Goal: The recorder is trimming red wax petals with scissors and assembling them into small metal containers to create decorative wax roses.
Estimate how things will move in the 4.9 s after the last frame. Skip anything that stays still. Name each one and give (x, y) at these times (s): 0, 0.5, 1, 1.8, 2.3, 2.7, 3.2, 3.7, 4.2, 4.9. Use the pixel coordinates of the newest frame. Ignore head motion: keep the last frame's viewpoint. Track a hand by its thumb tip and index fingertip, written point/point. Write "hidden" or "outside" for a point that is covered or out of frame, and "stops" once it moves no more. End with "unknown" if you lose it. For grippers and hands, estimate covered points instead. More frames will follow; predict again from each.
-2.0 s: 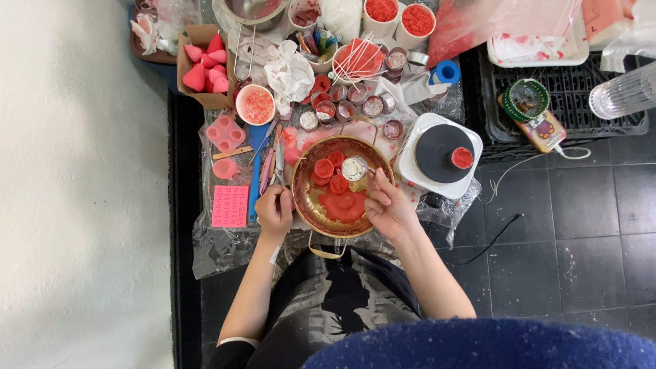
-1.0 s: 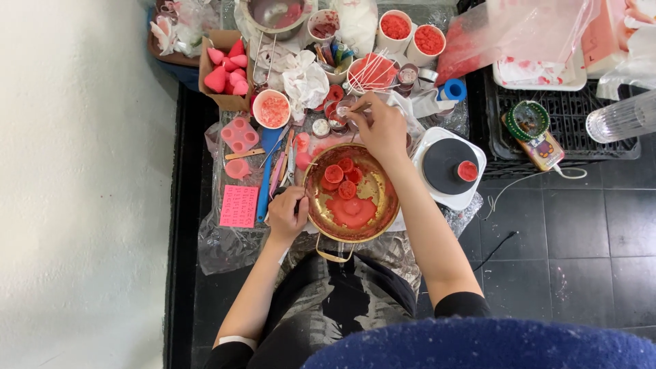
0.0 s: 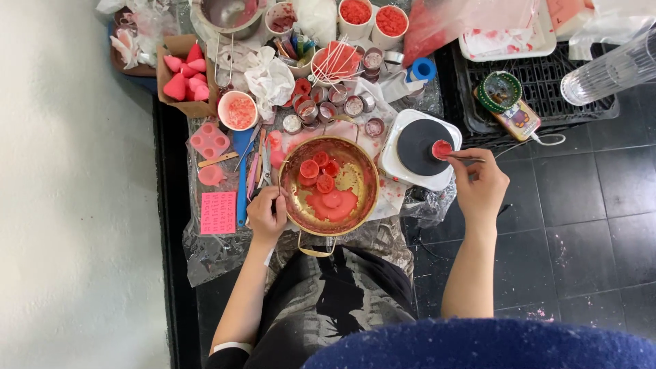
metal tealight tin: (442, 150) (441, 148) (440, 148) (422, 150) (326, 185) (329, 180) (331, 176) (326, 183) (327, 178) (322, 173)
red wax cup: (442, 150) (441, 147) (440, 147) (422, 149) hidden hidden hidden hidden hidden hidden
metal tweezers: (464, 158) (462, 159) (461, 159) (445, 165) (357, 183) (353, 183) (350, 180) (344, 187) (346, 185) (340, 184)
right hand: (451, 157)/(460, 155) (449, 160)/(457, 156) (448, 158)/(456, 155) (434, 160)/(440, 160) (357, 183)/(361, 181) (358, 179)/(354, 181) (359, 177)/(350, 181) (352, 183)/(344, 187) (354, 183)/(344, 184) (348, 182)/(342, 182)

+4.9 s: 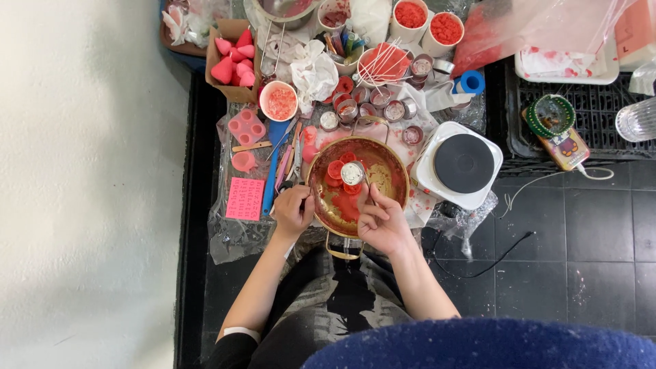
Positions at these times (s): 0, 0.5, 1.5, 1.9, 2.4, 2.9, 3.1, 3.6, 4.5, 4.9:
light pink tweezers: (282, 167) (282, 167) (282, 167) (282, 167) (284, 164) (291, 185) (291, 185) (302, 179) stops
left hand: (312, 193)/(309, 195) (315, 189)/(312, 191) (329, 190)/(318, 176) (289, 186)/(282, 163) (284, 172)/(278, 167) (303, 181)/(298, 169) (302, 185)/(299, 177) (313, 182)/(308, 174) (320, 180)/(312, 173) (318, 180)/(310, 175)

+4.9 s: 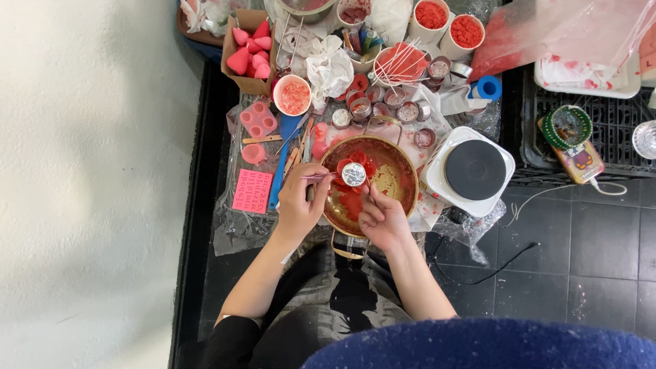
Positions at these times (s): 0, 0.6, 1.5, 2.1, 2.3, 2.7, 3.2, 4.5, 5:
metal tealight tin: (354, 174) (357, 175) (352, 175) (356, 178) (357, 178) (354, 177) (355, 175) (391, 182) (386, 181)
red wax cup: hidden hidden hidden (356, 178) (357, 178) (354, 177) (355, 175) (391, 182) (386, 181)
metal tweezers: (369, 190) (371, 190) (369, 187) (360, 191) (360, 192) (360, 193) (361, 192) (395, 194) (401, 195)
light pink tweezers: (319, 176) (313, 171) (304, 171) (312, 178) (307, 176) (290, 163) (301, 164) stops
left hand: (328, 176)/(321, 171) (323, 175)/(318, 166) (312, 174)/(307, 166) (320, 180)/(315, 170) (315, 175)/(309, 163) (299, 169)/(286, 152) (304, 172)/(295, 154) (334, 197)/(332, 186) (296, 183)/(290, 173)
right hand: (376, 186)/(373, 187) (378, 186)/(373, 186) (376, 188)/(378, 190) (371, 198)/(378, 205) (371, 197)/(376, 205) (366, 198)/(370, 206) (367, 197)/(372, 205) (401, 196)/(401, 197) (393, 196)/(402, 193)

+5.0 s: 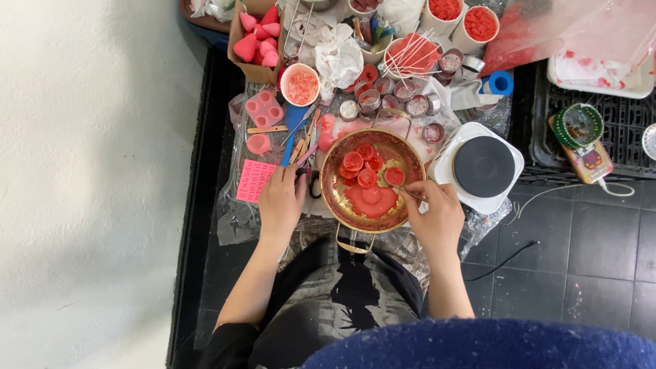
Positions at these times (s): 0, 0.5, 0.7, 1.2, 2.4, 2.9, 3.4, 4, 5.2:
metal tweezers: (410, 192) (369, 175) (358, 136) (364, 117) hidden hidden hidden hidden hidden
pink-handled needle tool: hidden hidden hidden hidden (415, 177) (406, 176) (408, 174) (416, 187) (431, 182)
left hand: (303, 176)/(297, 166) (301, 155)/(301, 148) (306, 158)/(299, 148) (304, 163)/(294, 161) (367, 196)/(365, 178) (366, 195)/(363, 176) (365, 193)/(363, 176) (380, 197)/(375, 167) (369, 203)/(360, 158)
right hand: (402, 192)/(411, 190) (373, 183)/(372, 173) (365, 143)/(361, 135) (366, 126)/(358, 110) (409, 178)/(411, 174) (404, 177)/(410, 172) (402, 175)/(407, 172) (401, 184)/(404, 180) (415, 179)/(415, 179)

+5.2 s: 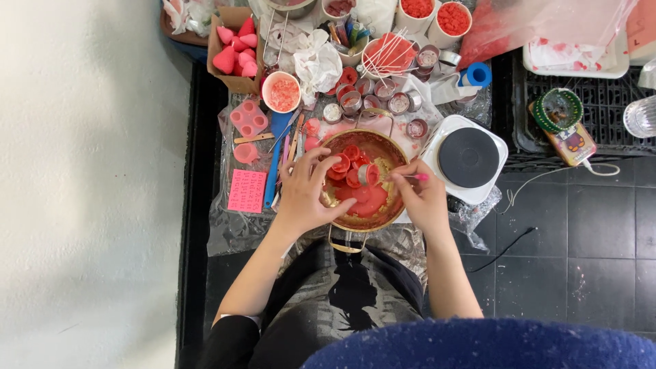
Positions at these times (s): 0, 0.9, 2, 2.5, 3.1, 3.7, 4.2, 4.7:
metal tealight tin: (368, 174) (358, 179) (362, 165) (355, 172) (340, 163) (332, 163) (334, 168) (334, 146)
red wax cup: (372, 174) (364, 179) hidden hidden (365, 162) (373, 162) (374, 164) (373, 175)
pink-handled needle tool: (412, 176) (409, 176) (389, 176) (389, 177) (408, 177) (410, 185) (405, 180) (390, 185)
left hand: (352, 204)/(338, 160) (355, 196)/(352, 169) (345, 186)/(337, 150) (353, 189)/(346, 149) (336, 180)/(333, 140) (325, 179)/(325, 141) (336, 185)/(324, 151) (338, 162)/(327, 132)
right hand: (396, 175)/(396, 175) (393, 177)/(392, 176) (388, 170)/(383, 173) (385, 172)/(379, 177) (398, 172)/(397, 173) (402, 181)/(397, 175) (392, 177)/(397, 173) (379, 188)/(382, 180)

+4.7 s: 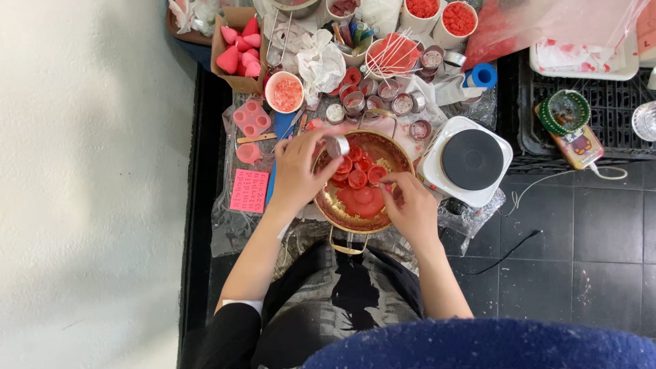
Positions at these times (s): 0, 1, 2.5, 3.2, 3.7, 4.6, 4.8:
metal tealight tin: (337, 146) (377, 96) (377, 96) (377, 96) (377, 96) hidden hidden
red wax cup: (376, 175) hidden (376, 185) (385, 183) (383, 183) (382, 190) (382, 190)
pink-handled needle tool: (394, 186) (417, 182) (410, 192) (424, 183) (401, 182) (295, 183) (290, 176)
left hand: (341, 162)/(331, 132) (378, 194)/(382, 155) (367, 198)/(373, 175) (347, 183)/(342, 177) (341, 199)/(338, 196) (298, 188)/(300, 178) (278, 190)/(275, 183)
right hand: (383, 188)/(385, 180) (413, 180)/(405, 176) (410, 188)/(403, 186) (424, 182)/(420, 180) (394, 181)/(393, 176) (340, 106)/(352, 91) (343, 106)/(354, 97)

